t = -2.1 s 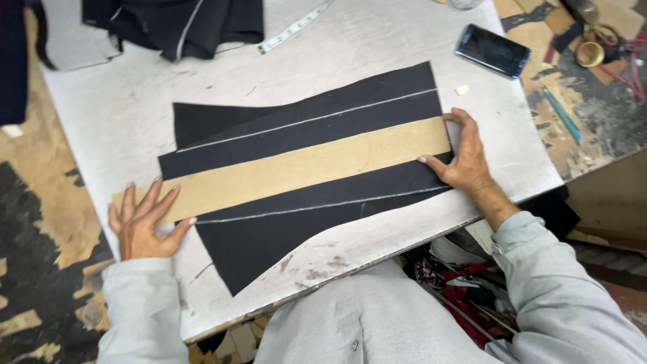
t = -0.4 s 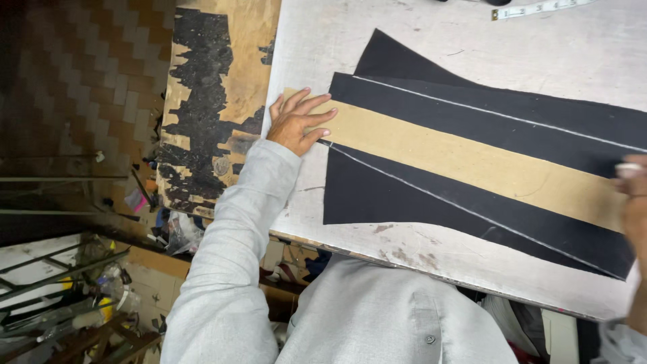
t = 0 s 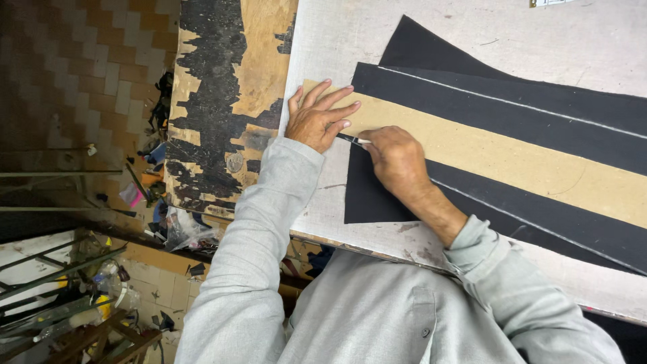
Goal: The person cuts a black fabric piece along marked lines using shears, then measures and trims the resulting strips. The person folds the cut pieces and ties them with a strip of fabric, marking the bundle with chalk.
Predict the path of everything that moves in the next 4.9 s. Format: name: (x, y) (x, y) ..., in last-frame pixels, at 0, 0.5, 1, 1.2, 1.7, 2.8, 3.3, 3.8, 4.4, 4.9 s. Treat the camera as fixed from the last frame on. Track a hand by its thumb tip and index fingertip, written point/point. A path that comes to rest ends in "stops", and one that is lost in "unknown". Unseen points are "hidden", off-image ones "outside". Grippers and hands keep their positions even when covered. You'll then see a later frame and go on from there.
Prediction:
tan cardboard ruler: (485, 157) (474, 151) (438, 146) (437, 145) (479, 150) outside hidden hidden hidden hidden
white tailor's chalk: (361, 142) hidden hidden hidden outside stops
large chalk-marked black fabric panel: (495, 123) (495, 123) (495, 123) (495, 123) (495, 123) (495, 123) (495, 123) (495, 123) (494, 145) (492, 146)
left hand: (348, 125)/(361, 110) (346, 123)/(356, 108) (347, 126)/(349, 112) (348, 125)/(352, 109) (357, 121)/(350, 93) (383, 118)/(355, 87) (376, 117)/(350, 81) outside/(646, 247) outside outside
right hand: (371, 147)/(369, 138) (366, 144)/(359, 137) (601, 215)/(598, 215) outside (588, 230)/(628, 172) outside outside outside outside outside

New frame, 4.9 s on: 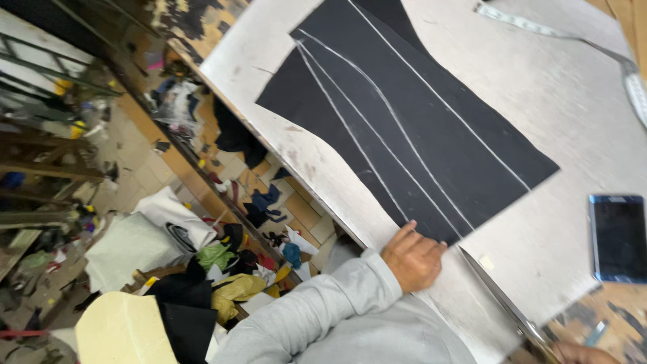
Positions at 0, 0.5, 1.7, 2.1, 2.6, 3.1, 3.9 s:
brass-handled shears: (524, 326) (507, 303) (496, 280) (484, 261) (476, 253) (460, 229) (440, 205)
large chalk-marked black fabric panel: (399, 116) (398, 137) (395, 137) (395, 127) (395, 122) (398, 114) (396, 113)
left hand: (437, 256)/(444, 243) (441, 255)/(447, 246) (443, 260)/(447, 250) (441, 259)/(448, 250) (438, 264)/(445, 252) (436, 266)/(445, 255) (435, 272)/(447, 264)
right hand: (513, 324)/(530, 330) (517, 343)/(531, 354) (496, 317)/(524, 338) (486, 295)/(511, 313) (478, 289)/(499, 305) (459, 257)/(474, 271) (438, 230)/(458, 247)

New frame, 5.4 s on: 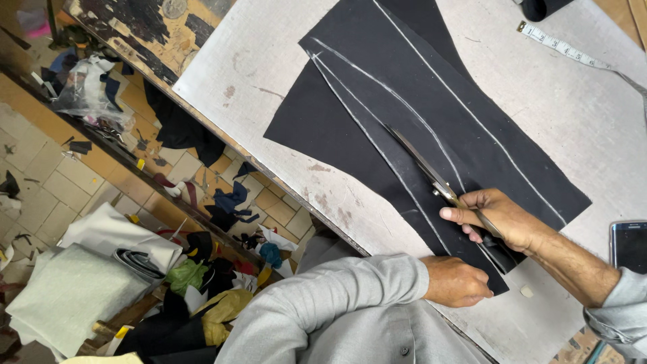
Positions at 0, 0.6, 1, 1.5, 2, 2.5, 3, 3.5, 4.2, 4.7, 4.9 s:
brass-handled shears: (445, 189) (433, 177) (421, 161) (406, 145) (391, 129) (377, 112) (368, 103) (415, 107) (376, 247) (400, 150) (491, 230)
large chalk-marked black fabric panel: (425, 126) (432, 135) (434, 133) (442, 129) (447, 130) (447, 118) (446, 111) (441, 129) stops
wide black fabric offcut: hidden hidden hidden hidden hidden hidden hidden hidden (321, 125) (307, 117) (258, 67)
long narrow black fabric strip: hidden hidden hidden hidden hidden hidden hidden hidden (451, 242) (455, 248) (417, 227)
left hand: (480, 301)/(490, 299) (480, 303)/(488, 303) (480, 303)/(481, 305) (481, 304)/(483, 307) (484, 308)/(488, 309) (485, 307)/(489, 309) (486, 307)/(492, 308) (388, 203)/(392, 200) (295, 105)/(289, 96) (283, 81)/(302, 79) outside
right hand: (445, 215)/(460, 227) (431, 204)/(451, 215) (422, 186)/(439, 196) (406, 170)/(425, 182) (390, 154)/(407, 168) (375, 133)/(394, 149) (365, 127)/(382, 139) (409, 156)/(446, 159) (343, 252)/(364, 267) (408, 171)/(411, 175) (479, 246)/(480, 250)

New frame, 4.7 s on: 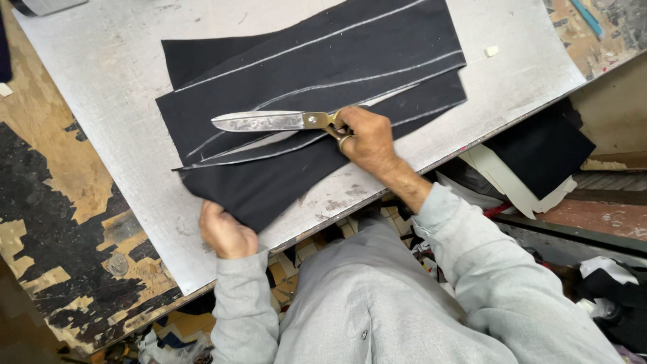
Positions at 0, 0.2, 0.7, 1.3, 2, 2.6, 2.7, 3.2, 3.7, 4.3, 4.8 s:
brass-handled shears: (313, 120) (415, 68) (604, 74) (448, 227) (396, 194) (434, 155) (439, 142) (501, 10) (492, 31) stops
wide black fabric offcut: (253, 190) (194, 215) (222, 214) (240, 204) (241, 196) (206, 202) (206, 202) (217, 203) (216, 214) outside outside
long narrow black fabric strip: (425, 101) (389, 131) (486, 104) (491, 102) (488, 99) (473, 94) stops
left hand: (214, 199)/(220, 182) (121, 238)/(118, 247) (329, 198)/(324, 183) (354, 169)/(354, 163) (358, 168)/(355, 162) (160, 236)/(105, 231) (213, 219)/(182, 193) (235, 212)/(219, 166) (221, 220)/(232, 204) outside (354, 94)/(346, 80)
right hand: (335, 120)/(339, 120) (427, 83)/(430, 84) (565, 93)/(574, 91) (468, 254)/(475, 278) (394, 217)/(402, 230) (424, 189)/(431, 196) (427, 175)/(431, 182) (492, 52)/(510, 46) (490, 69)/(508, 62) (488, 73)/(507, 66) (495, 70)/(509, 64)

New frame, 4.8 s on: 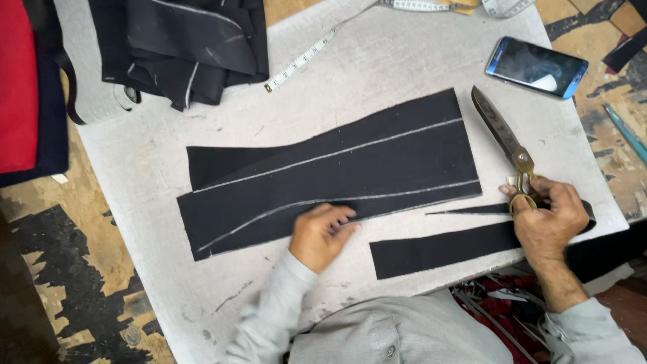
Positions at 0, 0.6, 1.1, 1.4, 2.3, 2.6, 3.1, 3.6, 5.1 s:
brass-handled shears: (521, 159) (570, 164) (543, 195) (529, 130) (522, 123) stops
large chalk-marked black fabric panel: (332, 175) (332, 175) (332, 175) (332, 175) (329, 174) (327, 171) (328, 171) (321, 175) (301, 241)
long narrow black fabric strip: (460, 244) (477, 249) (97, 291) (68, 283) (83, 287) (83, 287) (83, 287) (83, 287) hidden
left hand: (355, 221)/(348, 207) (384, 253)/(383, 245) (46, 355)/(36, 361) (81, 308)/(62, 306) (218, 228)/(193, 226) (209, 220)/(190, 216) (220, 215)/(185, 214) (200, 216)/(185, 210) (480, 224)/(435, 201)
right hand: (519, 192)/(535, 191) (546, 196)/(562, 197) (536, 225)/(554, 228) (534, 166)/(554, 157) (450, 155)/(463, 146) (459, 158)/(460, 149) (468, 151)/(458, 147) (466, 147)/(460, 151) (530, 174)/(529, 138)

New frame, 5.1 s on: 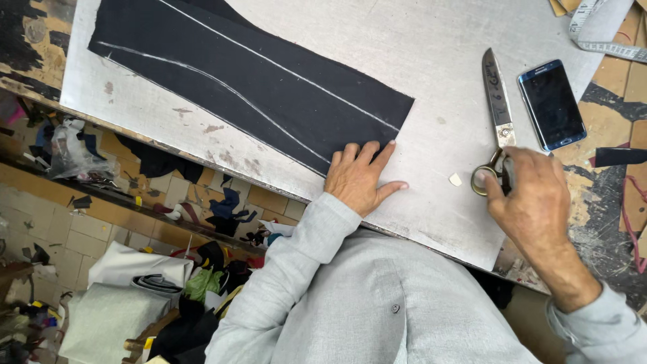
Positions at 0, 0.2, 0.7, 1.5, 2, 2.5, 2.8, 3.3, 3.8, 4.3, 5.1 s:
brass-handled shears: (503, 134) (506, 138) (502, 170) (445, 159) (446, 161) (425, 148) (421, 144) (407, 136) (402, 133) (381, 121) (360, 113)
large chalk-marked black fabric panel: (258, 79) (257, 82) (256, 82) (259, 79) (259, 81) (251, 74) (246, 72) (247, 72) (249, 78) (236, 69) (232, 75)
left hand: (404, 187)/(388, 148) (395, 163)/(392, 141) (383, 155)/(387, 136) (385, 163)/(389, 139) (387, 164)/(390, 142) (384, 166)/(388, 142) (368, 147)/(342, 111) (314, 125)/(240, 75) (314, 126)/(242, 78) (275, 98)/(197, 46) (238, 82)/(165, 23)
right hand: (473, 178)/(499, 148) (483, 191)/(507, 173) (516, 211)/(518, 207) (455, 196)/(471, 193) (451, 191)/(475, 197) (430, 179)/(458, 181) (427, 177)/(452, 178) (410, 164)/(436, 168) (397, 158)/(421, 165) (377, 150)/(406, 151) (356, 140)/(385, 142)

